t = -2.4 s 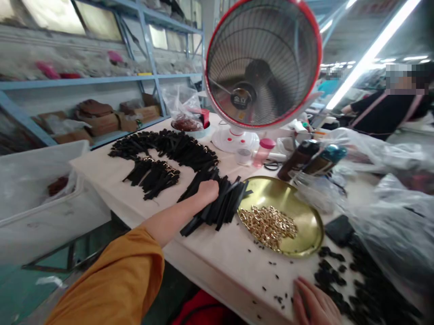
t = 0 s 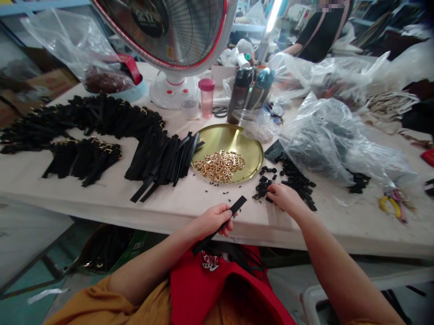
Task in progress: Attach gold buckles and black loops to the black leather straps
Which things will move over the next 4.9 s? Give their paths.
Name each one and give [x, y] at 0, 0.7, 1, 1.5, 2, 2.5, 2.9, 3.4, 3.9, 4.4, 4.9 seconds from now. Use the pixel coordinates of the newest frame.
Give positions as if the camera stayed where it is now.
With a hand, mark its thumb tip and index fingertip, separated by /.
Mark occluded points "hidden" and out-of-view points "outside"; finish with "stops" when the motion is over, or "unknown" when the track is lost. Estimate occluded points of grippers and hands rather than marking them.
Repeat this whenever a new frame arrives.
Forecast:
black leather strap: [220, 223] [228, 218] [225, 219] [231, 219] [227, 216] [228, 211] [204, 198] [208, 198] [210, 206] [216, 207] [219, 212]
small black loop: hidden hidden [274, 194] [262, 203] [242, 205] [235, 205] hidden hidden hidden hidden hidden
gold buckle: hidden hidden hidden hidden hidden hidden hidden [220, 184] [223, 197] [230, 201] [233, 201]
left hand: [233, 213]/[234, 218] [234, 216]/[236, 221] [232, 218]/[234, 223] [238, 219]/[241, 221] [233, 214]/[233, 221] [225, 213]/[230, 202] [208, 187]/[213, 195] [216, 190]/[214, 195] [222, 200]/[220, 207] [224, 204]/[225, 209] [224, 214]/[225, 216]
right hand: [269, 193]/[269, 194] [273, 197]/[268, 195] [274, 197]/[270, 193] [260, 206]/[264, 208] [246, 207]/[244, 200] [234, 207]/[234, 205] [227, 177]/[226, 178] [222, 189]/[223, 191] [225, 202]/[230, 196] [233, 200]/[234, 196] [233, 201]/[234, 198]

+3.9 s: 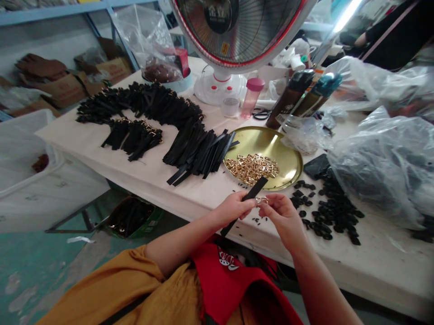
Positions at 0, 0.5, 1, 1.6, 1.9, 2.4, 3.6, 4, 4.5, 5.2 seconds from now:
black leather strap: [244, 204] [249, 207] [249, 213] [257, 217] [258, 219] [257, 221] [264, 217] [259, 212] [265, 214] [261, 216]
gold buckle: [260, 200] [264, 205] [267, 206] [258, 223] [254, 218] [254, 221] [257, 215] hidden hidden hidden
small black loop: hidden hidden hidden hidden hidden hidden hidden [292, 200] [289, 212] [273, 215]
left hand: [259, 202]/[254, 208] [259, 206]/[257, 212] [256, 216]/[255, 218] [260, 218]/[255, 225] [257, 222]/[254, 230] [257, 225]/[254, 232] [265, 222]/[260, 217] [264, 214]/[257, 220] [268, 216]/[266, 223] [265, 217]/[263, 220]
right hand: [262, 204]/[266, 200] [269, 205]/[269, 201] [268, 206]/[267, 203] [264, 215]/[264, 222] [261, 220]/[262, 227] [259, 223]/[261, 225] [265, 222]/[261, 221] [297, 205]/[291, 200] [297, 217]/[296, 208] [280, 213]/[272, 214]

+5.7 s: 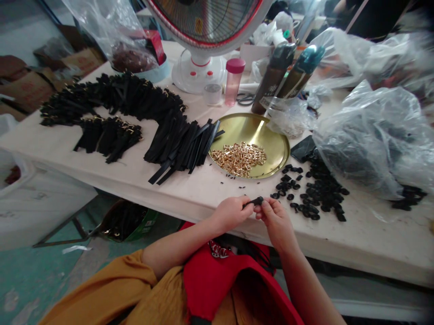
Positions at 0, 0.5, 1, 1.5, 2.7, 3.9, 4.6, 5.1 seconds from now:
black leather strap: [249, 204] [247, 210] [245, 213] [247, 211] [252, 220] [245, 225] [244, 224] [245, 216]
gold buckle: hidden hidden hidden hidden [255, 216] [260, 223] [266, 225] [250, 212]
small black loop: [259, 200] [256, 209] [252, 213] [251, 208] hidden [248, 225] [247, 224] hidden
left hand: [252, 206]/[251, 211] [250, 214]/[248, 220] [249, 218]/[249, 223] [249, 215]/[253, 204] [250, 219]/[245, 219] [245, 228]/[250, 222] [247, 221]/[237, 231] [247, 221]/[239, 228]
right hand: [263, 202]/[261, 203] [261, 207]/[258, 211] [256, 211]/[254, 210] [255, 210]/[252, 209] [253, 217]/[248, 220] [252, 219]/[246, 217] [252, 221]/[245, 214] [254, 211]/[246, 202]

